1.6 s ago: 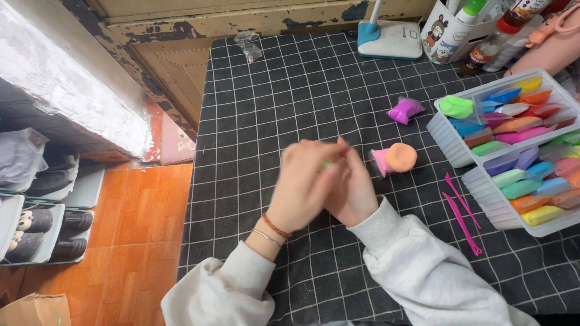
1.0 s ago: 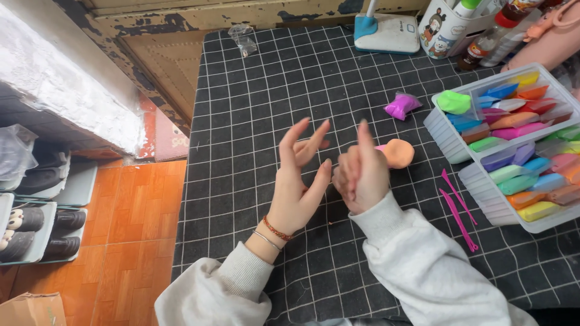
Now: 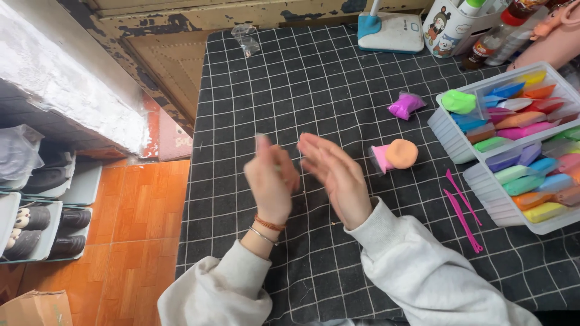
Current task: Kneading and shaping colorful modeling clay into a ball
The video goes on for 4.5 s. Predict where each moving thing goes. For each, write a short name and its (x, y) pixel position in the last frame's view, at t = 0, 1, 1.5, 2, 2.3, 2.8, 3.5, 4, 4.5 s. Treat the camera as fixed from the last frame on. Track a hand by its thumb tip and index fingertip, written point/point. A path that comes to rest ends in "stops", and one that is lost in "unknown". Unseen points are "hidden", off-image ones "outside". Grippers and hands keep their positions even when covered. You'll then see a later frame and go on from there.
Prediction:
light green clay piece: (320, 168) (371, 173) (308, 172) (322, 175) (330, 177) (346, 177) (307, 163) (298, 173) (343, 160)
left hand: (255, 140)/(291, 180) (323, 152)/(323, 133) (302, 131)/(320, 141) (265, 132)/(287, 184) (341, 177)/(333, 124) (340, 164)/(325, 124) (301, 135)/(330, 143) (306, 148)/(319, 163) (342, 178)/(336, 125)
right hand: (322, 150)/(307, 135) (362, 142)/(373, 180) (287, 185)/(302, 130) (334, 143)/(319, 139) (339, 129)/(304, 135) (344, 129)/(333, 159) (291, 176)/(303, 130) (326, 146)/(307, 141) (342, 129)/(334, 149)

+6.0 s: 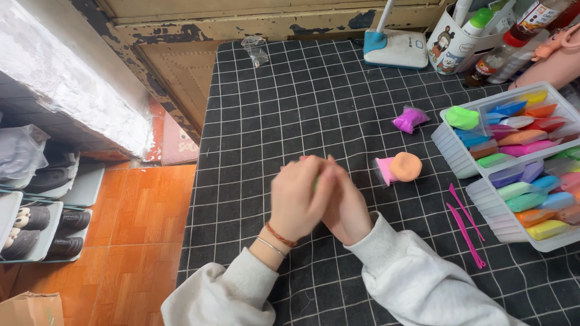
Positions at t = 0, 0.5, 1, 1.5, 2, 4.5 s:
light green clay piece: (316, 181) (344, 174) (349, 182) (338, 158) (336, 152) (337, 191)
left hand: (329, 171)/(331, 175) (342, 178)/(342, 157) (329, 165)/(329, 155) (324, 159)/(326, 146) (321, 153)/(331, 146) (315, 112)/(293, 70)
right hand: (330, 157)/(303, 151) (344, 144)/(334, 157) (343, 144)/(334, 168) (341, 158)/(338, 141) (327, 156)/(332, 138) (400, 181)/(372, 112)

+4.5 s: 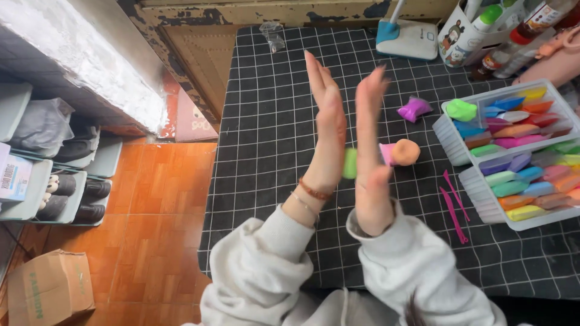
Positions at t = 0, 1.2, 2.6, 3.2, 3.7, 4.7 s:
light green clay piece: (350, 163) hidden (339, 129) (339, 124) (342, 130) (334, 123)
left hand: (336, 96)/(318, 59) (342, 108)/(362, 62) (339, 110)/(350, 101) (350, 117)/(357, 129) (347, 118)/(356, 133) (340, 123)/(341, 112)
right hand: (402, 157)/(383, 97) (374, 108)/(400, 33) (376, 107)/(352, 88) (330, 138)/(336, 109) (328, 136)/(336, 114) (338, 138)/(353, 88)

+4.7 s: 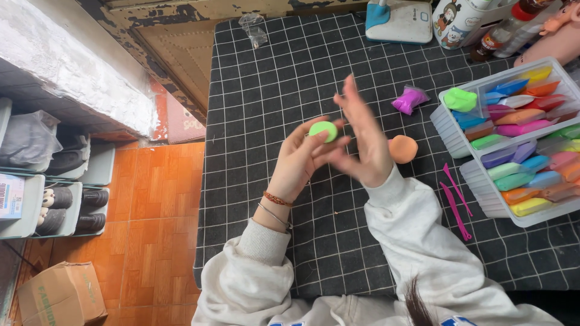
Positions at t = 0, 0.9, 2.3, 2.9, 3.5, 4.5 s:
light green clay piece: (323, 132) (326, 131) (336, 144) (329, 133) (328, 136) (335, 136)
left hand: (328, 133)/(330, 118) (327, 131)/(324, 119) (340, 149)/(332, 127) (333, 139)/(325, 121) (327, 130)/(325, 120) (328, 133)/(324, 123)
right hand: (327, 152)/(339, 96) (339, 118)/(334, 118) (336, 125)/(336, 136) (331, 122)/(331, 125) (328, 126)/(329, 132) (338, 117)/(338, 122)

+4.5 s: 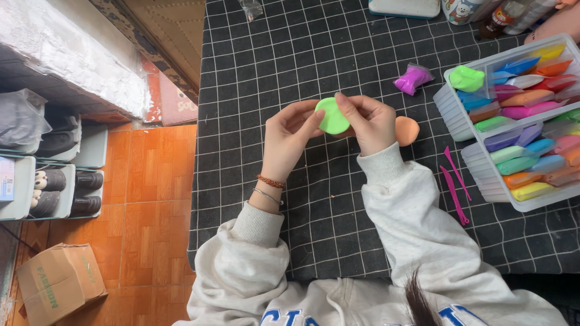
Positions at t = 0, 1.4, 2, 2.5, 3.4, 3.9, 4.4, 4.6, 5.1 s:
light green clay piece: (333, 116) (294, 140) (299, 133) (302, 128) (333, 119) (323, 115) (327, 110) (332, 108) (330, 106)
left hand: (324, 113)/(321, 102) (267, 112)/(297, 119) (279, 110)/(310, 117) (272, 104)/(305, 91) (329, 112)/(330, 104) (313, 104)/(318, 93) (336, 123)/(316, 86) (346, 128)/(317, 81) (335, 119)/(320, 82)
right hand: (336, 95)/(335, 101) (294, 133)/(299, 122) (295, 131)/(313, 116) (299, 124)/(309, 112) (337, 98)/(335, 102) (330, 102)/(330, 90) (340, 97)/(336, 88) (343, 94)/(339, 87) (342, 94)/(341, 91)

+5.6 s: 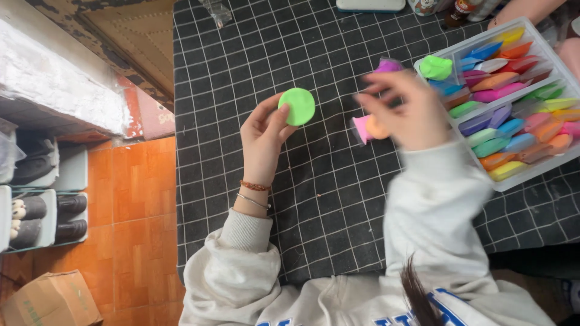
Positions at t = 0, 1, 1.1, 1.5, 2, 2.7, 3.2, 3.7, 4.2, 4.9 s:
light green clay piece: (296, 107) (305, 118) (305, 119) (308, 115) (304, 115) (309, 127) (303, 117) (308, 140) (311, 139) (295, 153)
round peach clay piece: (377, 127) (319, 112) (317, 113) (361, 109) (374, 118) stops
left hand: (286, 106)/(286, 92) (296, 109)/(311, 100) (296, 110)/(311, 101) (307, 114)/(303, 102) (302, 107)/(301, 100) (305, 109)/(307, 110) (260, 101)/(291, 86) (241, 110)/(278, 78) (261, 112)/(290, 91) (253, 114)/(278, 83)
right hand: (357, 101)/(363, 83) (314, 132)/(317, 90) (314, 131)/(316, 91) (355, 125)/(363, 83) (359, 123)/(365, 88) (312, 120)/(317, 115) (302, 127)/(311, 115) (312, 97)/(304, 77) (354, 80)/(335, 84) (299, 107)/(277, 98)

